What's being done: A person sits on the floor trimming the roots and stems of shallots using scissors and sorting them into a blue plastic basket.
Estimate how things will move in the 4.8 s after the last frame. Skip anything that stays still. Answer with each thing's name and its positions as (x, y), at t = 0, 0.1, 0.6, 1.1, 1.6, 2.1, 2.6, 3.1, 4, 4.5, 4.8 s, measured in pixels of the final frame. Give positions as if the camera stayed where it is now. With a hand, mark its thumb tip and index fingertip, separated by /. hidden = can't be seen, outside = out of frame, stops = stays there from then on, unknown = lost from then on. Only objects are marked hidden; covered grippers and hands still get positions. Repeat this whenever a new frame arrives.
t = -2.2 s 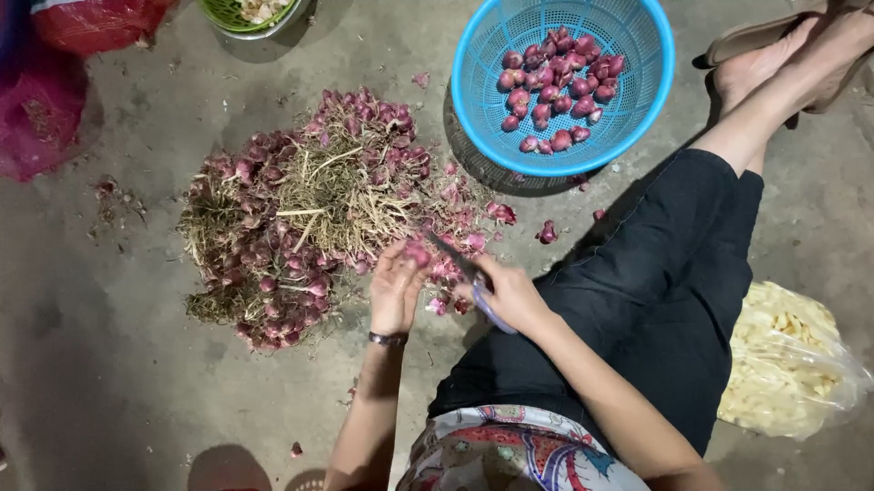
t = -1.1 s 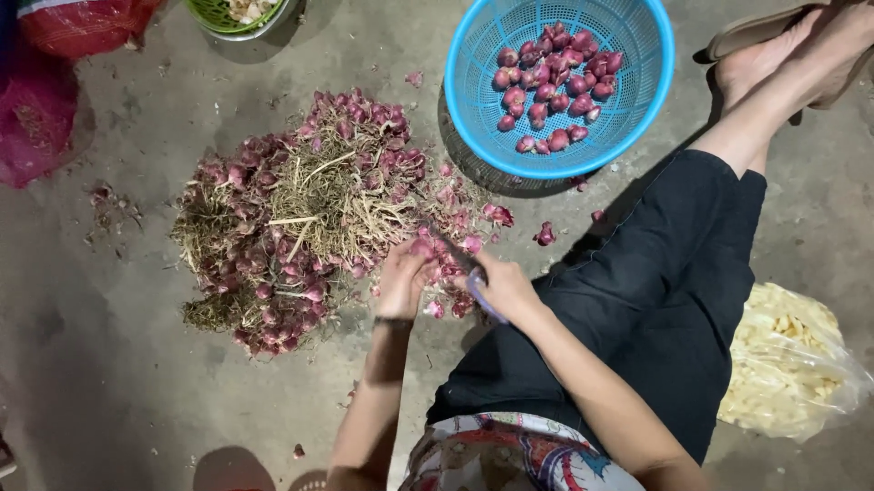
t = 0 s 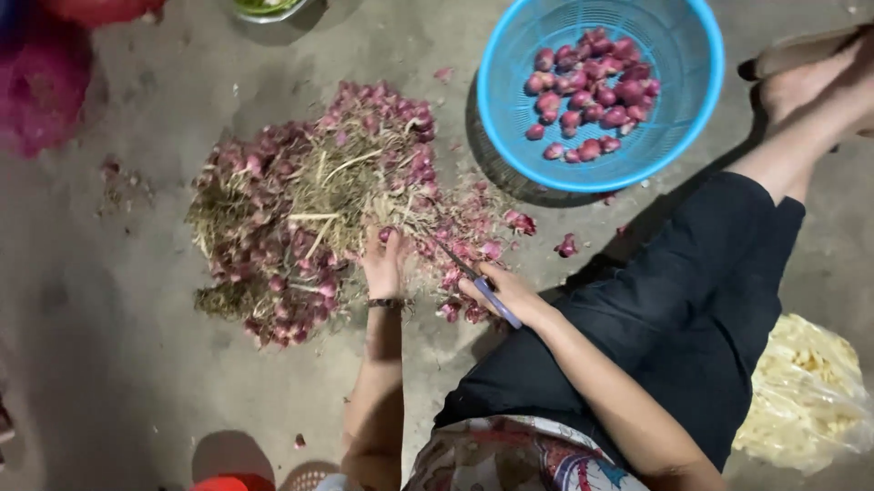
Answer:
purple-handled scissors: (471, 274) (463, 277) (458, 272) (494, 251) (498, 267) (512, 255) (498, 262) (496, 270) (482, 273) (515, 245) (507, 241)
purple shallot: (386, 235) (390, 241) (400, 248) (460, 277) (471, 281) (488, 290) (470, 276) (437, 264) (433, 246) hidden hidden
left hand: (392, 233)/(384, 227) (393, 243)/(392, 239) (407, 246)/(398, 235) (461, 286)/(457, 260) (474, 292)/(479, 270) (479, 287)/(489, 267) (485, 292)/(475, 260) (428, 262)/(428, 241) (433, 245)/(428, 230) (425, 123)/(417, 113) (427, 141)/(427, 138)
right hand: (462, 286)/(477, 290) (450, 288)/(471, 292) (452, 295)/(464, 283) (474, 283)/(485, 253) (481, 288)/(490, 253) (498, 283)/(499, 254) (493, 290)/(495, 252) (482, 289)/(491, 251) (481, 294)/(489, 275) (502, 257)/(512, 253) (490, 255)/(501, 253)

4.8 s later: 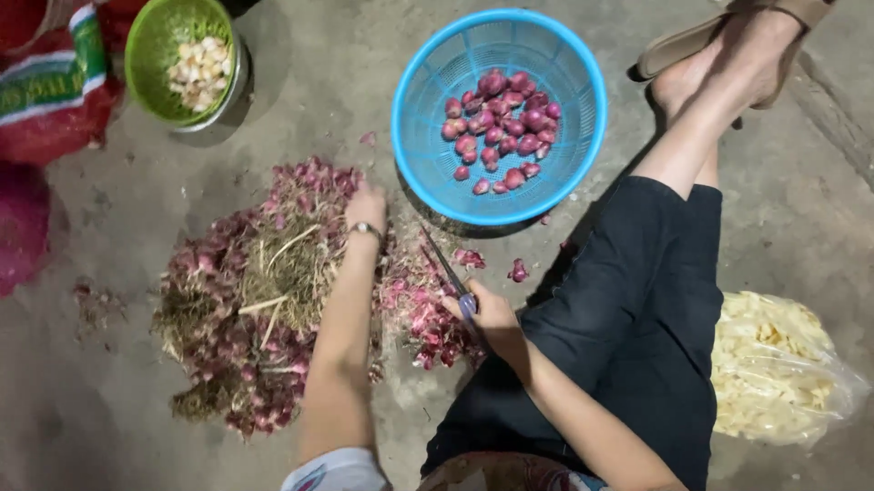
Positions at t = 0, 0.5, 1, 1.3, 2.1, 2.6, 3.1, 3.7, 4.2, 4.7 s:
purple-handled scissors: (459, 288) (409, 327) (391, 329) (405, 300) (441, 300) (451, 300) (433, 312) (443, 308) (423, 324) (446, 302)
purple shallot: hidden (317, 311) (329, 318) (380, 338) (406, 335) (413, 328) (413, 329) (406, 334) (369, 301) (400, 286)
left hand: (375, 198)/(375, 195) (327, 306)/(305, 297) (340, 315)/(319, 300) (390, 345)/(378, 321) (400, 335)/(402, 321) (404, 336)/(399, 310) (416, 336)/(404, 310) (397, 333)/(404, 306) (386, 312)/(355, 289) (414, 290)/(399, 278)
right hand: (444, 306)/(456, 300) (397, 344)/(420, 337) (390, 350)/(397, 329) (384, 335)/(393, 310) (439, 348)/(423, 307) (418, 336)/(432, 297) (427, 340)/(425, 303) (430, 345)/(429, 306) (423, 356)/(429, 315) (449, 325)/(455, 306)

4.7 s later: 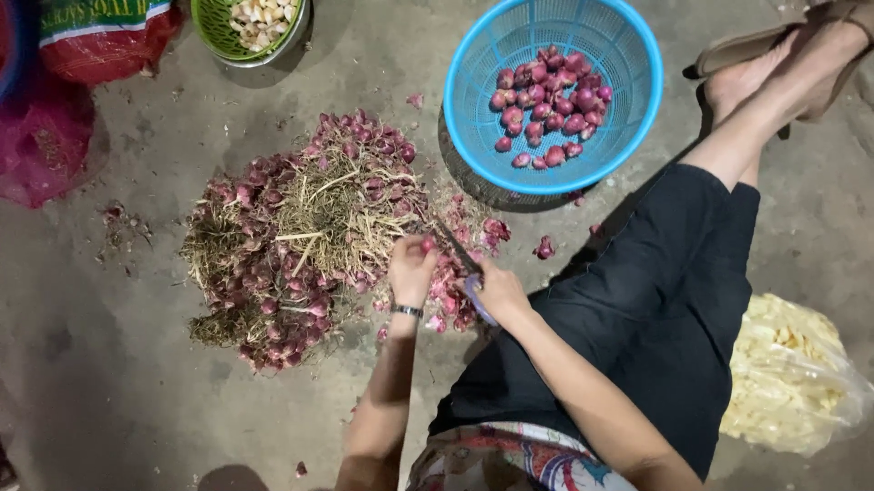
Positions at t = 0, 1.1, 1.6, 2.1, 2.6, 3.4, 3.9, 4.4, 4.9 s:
purple-handled scissors: (468, 266) (448, 276) (416, 274) (458, 260) (465, 267) (475, 257) (467, 268) (479, 264) (482, 280)
purple shallot: hidden (379, 233) (374, 257) (436, 275) (446, 282) (446, 288) (450, 285) (452, 290) (459, 294)
left hand: (439, 250)/(426, 238) (391, 228)/(372, 227) (385, 257)/(367, 250) (432, 287)/(418, 272) (450, 295)/(441, 287) (437, 297)/(435, 277) (451, 304)/(448, 280) (444, 302)/(443, 280) (466, 303)/(457, 279)
right hand: (470, 287)/(476, 271) (438, 285)/(452, 288) (404, 282)/(425, 287) (435, 288)/(446, 260) (452, 294)/(452, 268) (465, 290)/(459, 264) (453, 296)/(460, 265) (458, 295)/(465, 264) (475, 295)/(481, 265)

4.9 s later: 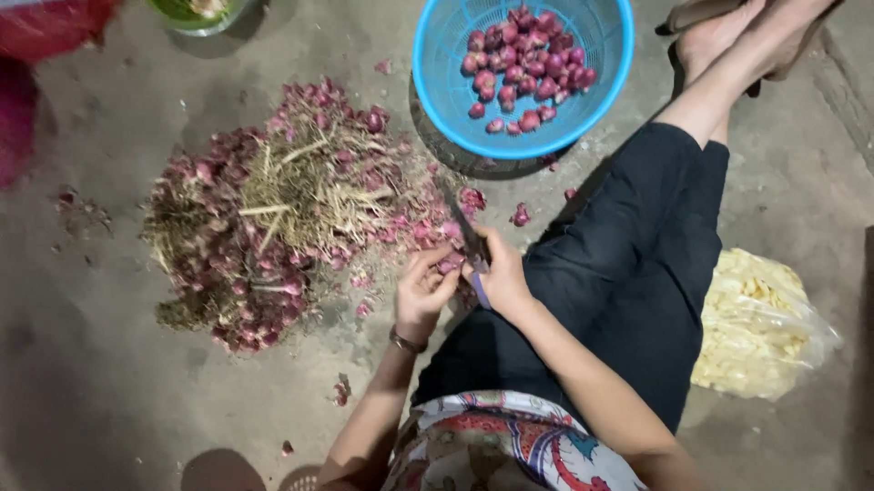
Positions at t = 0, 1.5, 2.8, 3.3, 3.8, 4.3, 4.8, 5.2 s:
purple-handled scissors: (472, 248) (475, 251) (449, 258) (451, 260) (453, 258) (455, 260) (490, 228) (460, 249)
purple shallot: (449, 263) (448, 270) (397, 246) (392, 249) (390, 246) (393, 244) hidden hidden
left hand: (456, 272)/(447, 248) (448, 279)/(450, 249) (407, 252)/(392, 231) (370, 237)/(393, 237) (392, 247)/(392, 232) (391, 248)/(395, 237) (417, 214)/(414, 209) (407, 252)/(385, 230)
right hand: (466, 265)/(472, 233) (452, 277)/(463, 238) (449, 283)/(456, 256) (454, 286)/(458, 246) (455, 282)/(463, 251) (457, 282)/(462, 256) (486, 238)/(491, 227) (462, 263)/(463, 246)

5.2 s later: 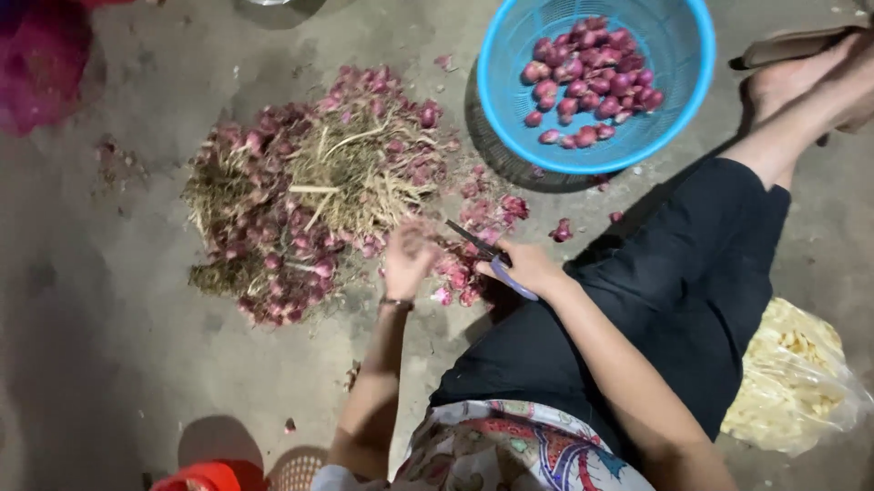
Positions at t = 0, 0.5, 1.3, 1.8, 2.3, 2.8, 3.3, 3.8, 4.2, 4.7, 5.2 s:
purple-handled scissors: (493, 254) (433, 274) (441, 281) (448, 282) (473, 248) (493, 251) (487, 262) (501, 263) (510, 245) stops
purple shallot: (412, 241) (369, 272) (383, 279) (391, 279) (441, 270) (463, 265) (462, 274) (470, 272) (470, 264) (475, 265) (476, 269)
left hand: (437, 250)/(418, 224) (359, 268)/(355, 273) (397, 274)/(385, 264) (407, 280)/(397, 269) (439, 275)/(436, 249) (444, 261)/(455, 250) (456, 280)/(460, 264) (452, 275)/(451, 269) (470, 281)/(461, 251) (464, 281)/(463, 259) (473, 288)/(468, 266)
right hand: (494, 268)/(496, 251) (421, 294)/(441, 280) (447, 302)/(455, 276) (453, 300)/(461, 279) (451, 279)/(462, 248) (463, 280)/(481, 244) (466, 285)/(486, 247) (477, 284)/(487, 245) (482, 267)/(495, 248) (483, 268)/(490, 250) (476, 278)/(493, 244)

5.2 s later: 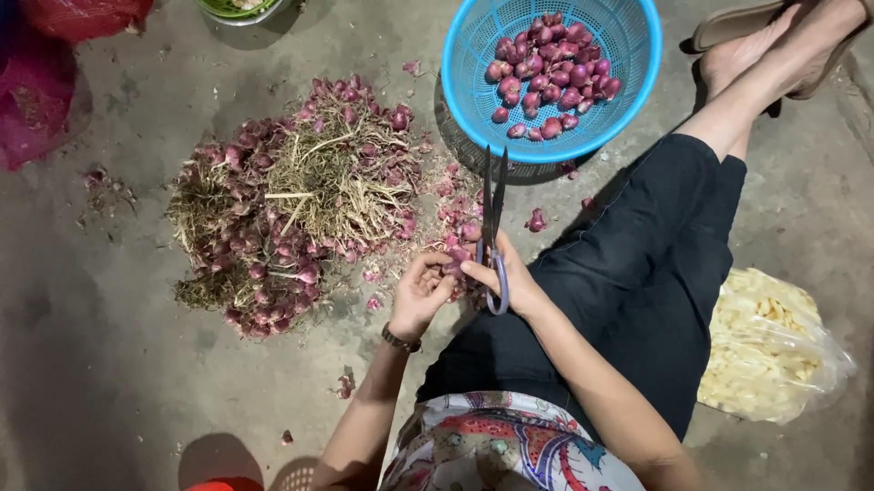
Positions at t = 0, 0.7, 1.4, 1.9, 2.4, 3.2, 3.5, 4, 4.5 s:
purple-handled scissors: (489, 235) (495, 234) (490, 261) (492, 237) (447, 291) (441, 284) (441, 283) (446, 288) (438, 267)
purple shallot: (457, 261) (460, 262) (459, 257) (465, 264) (439, 276) (399, 294) (399, 294) (403, 298) (432, 292)
left hand: (456, 279)/(450, 259) (463, 282)/(446, 256) (453, 266)/(440, 262) (414, 303)/(418, 279) (363, 310)/(376, 295) (387, 277)/(386, 277) (390, 274)/(392, 273) (392, 277)/(395, 277) (428, 296)/(433, 291)
right hand: (458, 268)/(472, 235) (477, 270)/(482, 236) (460, 274)/(482, 243) (463, 273)/(472, 244) (427, 306)/(427, 264) (441, 317)/(449, 276) (445, 311)/(452, 278) (451, 309)/(457, 284) (432, 293)/(443, 257)

